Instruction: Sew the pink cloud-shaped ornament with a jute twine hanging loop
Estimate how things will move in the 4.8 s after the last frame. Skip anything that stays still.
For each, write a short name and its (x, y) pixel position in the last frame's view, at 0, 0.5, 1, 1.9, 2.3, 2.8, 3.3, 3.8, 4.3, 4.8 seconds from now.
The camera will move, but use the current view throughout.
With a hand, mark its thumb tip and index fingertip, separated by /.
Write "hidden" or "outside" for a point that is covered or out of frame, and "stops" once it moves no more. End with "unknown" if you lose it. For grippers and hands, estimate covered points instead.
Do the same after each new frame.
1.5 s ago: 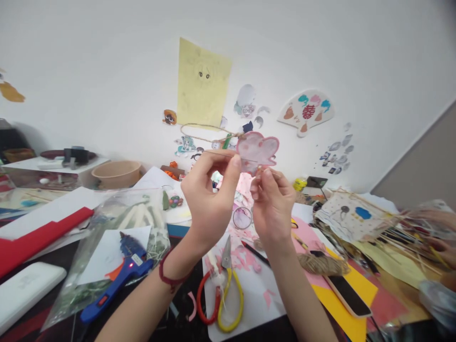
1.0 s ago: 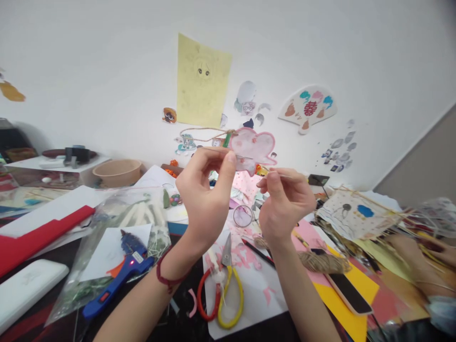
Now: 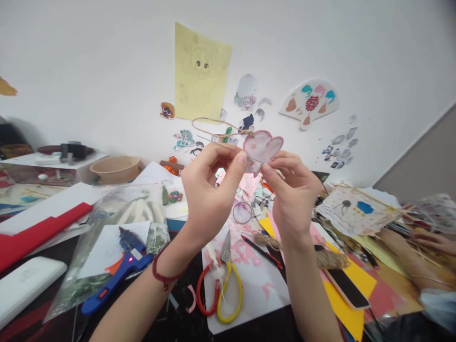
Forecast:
pink cloud ornament with twine loop: (261, 148) (262, 152) (261, 152) (261, 153) (261, 152) (259, 153) (258, 157) (259, 162) (260, 161) (283, 148)
long metal needle: (232, 149) (235, 150) (239, 151) (237, 150) (237, 151) (235, 150) (236, 153) (240, 157) (235, 150) (246, 210)
left hand: (250, 155)/(249, 160) (253, 154)/(249, 162) (256, 158)/(250, 162) (252, 159)/(252, 162) (251, 160)/(251, 161) (252, 159)/(251, 164) (255, 162)/(250, 168) (252, 158)/(243, 165) (259, 159)/(248, 163) (264, 193)/(283, 185)
right hand: (261, 167)/(269, 168) (260, 172)/(269, 173) (262, 171)/(272, 174) (261, 173)/(273, 174) (260, 173)/(272, 175) (260, 175)/(270, 172) (259, 181)/(263, 165) (259, 181)/(260, 185) (256, 180)/(258, 185) (276, 172)/(277, 175)

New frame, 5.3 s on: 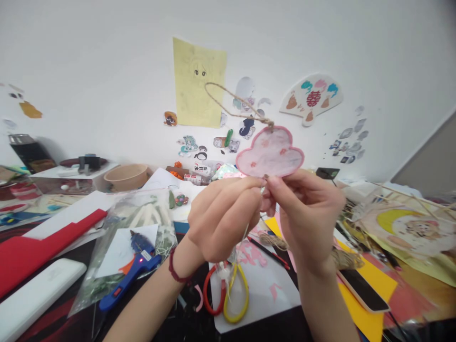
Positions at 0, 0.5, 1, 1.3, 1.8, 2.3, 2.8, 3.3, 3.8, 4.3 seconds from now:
pink cloud ornament with twine loop: (270, 155) (266, 157) (261, 154) (253, 153) (250, 153) (257, 155) (256, 158) (256, 159) (260, 162) (260, 163)
long metal needle: (247, 227) (247, 170) (222, 169) (217, 168) (216, 176) (220, 169) (220, 168) (220, 168) (223, 167) (222, 165)
left hand: (264, 203)/(274, 204) (243, 175)/(255, 171) (238, 168)/(245, 162) (230, 165)/(239, 162) (231, 169)/(238, 164) (234, 169)/(238, 160) (238, 169)/(240, 163) (238, 168)/(242, 164) (244, 167)/(246, 169) (242, 165)/(246, 167)
right hand: (267, 179)/(270, 184) (264, 180)/(266, 188) (261, 179)/(272, 169) (262, 178)/(269, 183) (257, 182)/(263, 185) (258, 179)/(264, 185) (258, 182)/(264, 187) (256, 183)/(264, 189) (256, 188)/(272, 184) (256, 189)/(260, 192)

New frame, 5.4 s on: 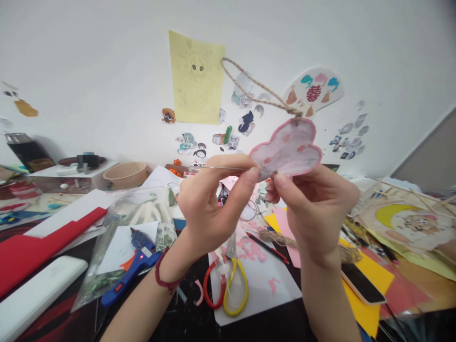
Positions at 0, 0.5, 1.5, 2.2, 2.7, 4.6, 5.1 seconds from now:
pink cloud ornament with twine loop: (287, 152) (287, 153) (291, 162) (288, 164) (293, 166) (295, 173) (300, 164)
long metal needle: (230, 168) (236, 185) (248, 222) (238, 234) (245, 239) (261, 263) (246, 244)
left hand: (253, 171)/(261, 169) (252, 177)/(266, 171) (259, 190)/(270, 193) (256, 197)/(270, 198) (260, 201)/(274, 195) (259, 197)/(267, 197) (260, 202)/(276, 193)
right hand: (272, 178)/(279, 179) (271, 175)/(275, 178) (271, 176)/(273, 182) (267, 177)/(270, 184) (275, 176)/(274, 189) (267, 182)/(270, 200) (274, 181)/(277, 187)

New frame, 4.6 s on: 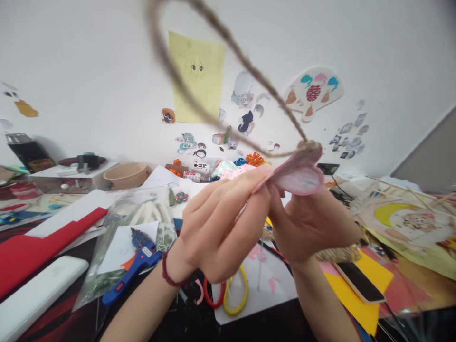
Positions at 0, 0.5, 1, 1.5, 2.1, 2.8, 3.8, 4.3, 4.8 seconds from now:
pink cloud ornament with twine loop: (294, 173) (298, 164) (300, 164) (300, 167) (305, 171) (302, 167) (303, 166) (296, 167) (307, 166)
long metal needle: (260, 261) (244, 243) (250, 242) (259, 270) (274, 275) hidden (245, 274) (275, 269) (244, 302)
left hand: (258, 196)/(265, 197) (259, 202)/(274, 193) (263, 201)/(277, 205) (263, 203)/(266, 206) (269, 207)/(274, 212) unknown
right hand: (266, 181)/(269, 199) (273, 181)/(276, 186) (269, 184)/(276, 187) (270, 183)/(275, 184) (271, 185)/(278, 192) (274, 185)/(279, 189) (273, 187)/(279, 190) (268, 190)/(274, 202) (276, 189)/(278, 197)

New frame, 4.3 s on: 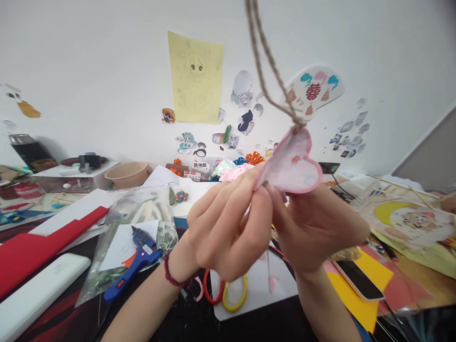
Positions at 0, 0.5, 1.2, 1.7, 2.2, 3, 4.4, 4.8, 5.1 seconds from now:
pink cloud ornament with twine loop: (291, 164) (301, 163) (299, 164) (293, 160) (301, 161) (302, 163) (299, 162) stops
long metal needle: (269, 263) (239, 295) (264, 286) (250, 288) (239, 289) (245, 284) (273, 293) (262, 297) (253, 301)
left hand: (266, 199)/(267, 206) (284, 218)/(274, 216) (268, 199)/(273, 212) unknown
right hand: (264, 188)/(269, 199) (271, 187)/(273, 194) (272, 186)/(274, 194) (264, 186)/(271, 191) (270, 184)/(274, 194) (273, 183)/(276, 188) (268, 186)/(279, 183) (270, 187)/(274, 181) (271, 186)/(278, 186)

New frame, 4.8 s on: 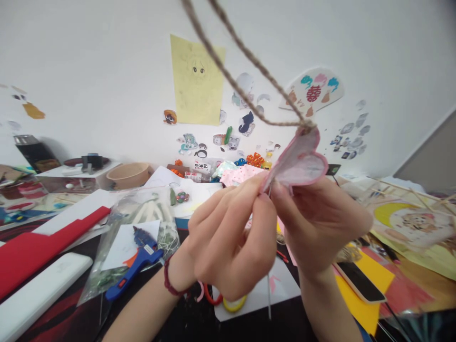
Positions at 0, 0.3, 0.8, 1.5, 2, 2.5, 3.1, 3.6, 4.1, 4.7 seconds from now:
pink cloud ornament with twine loop: (297, 161) (297, 163) (301, 165) (304, 167) (305, 166) (307, 166) (306, 167) (301, 163) (296, 160) (300, 157)
long metal needle: (263, 294) (255, 298) (239, 304) (239, 300) (265, 297) (237, 303) (267, 300) (261, 279) (257, 263) (241, 279)
right hand: (270, 188)/(275, 182) (271, 187)/(279, 186) (276, 186)/(278, 188) stops

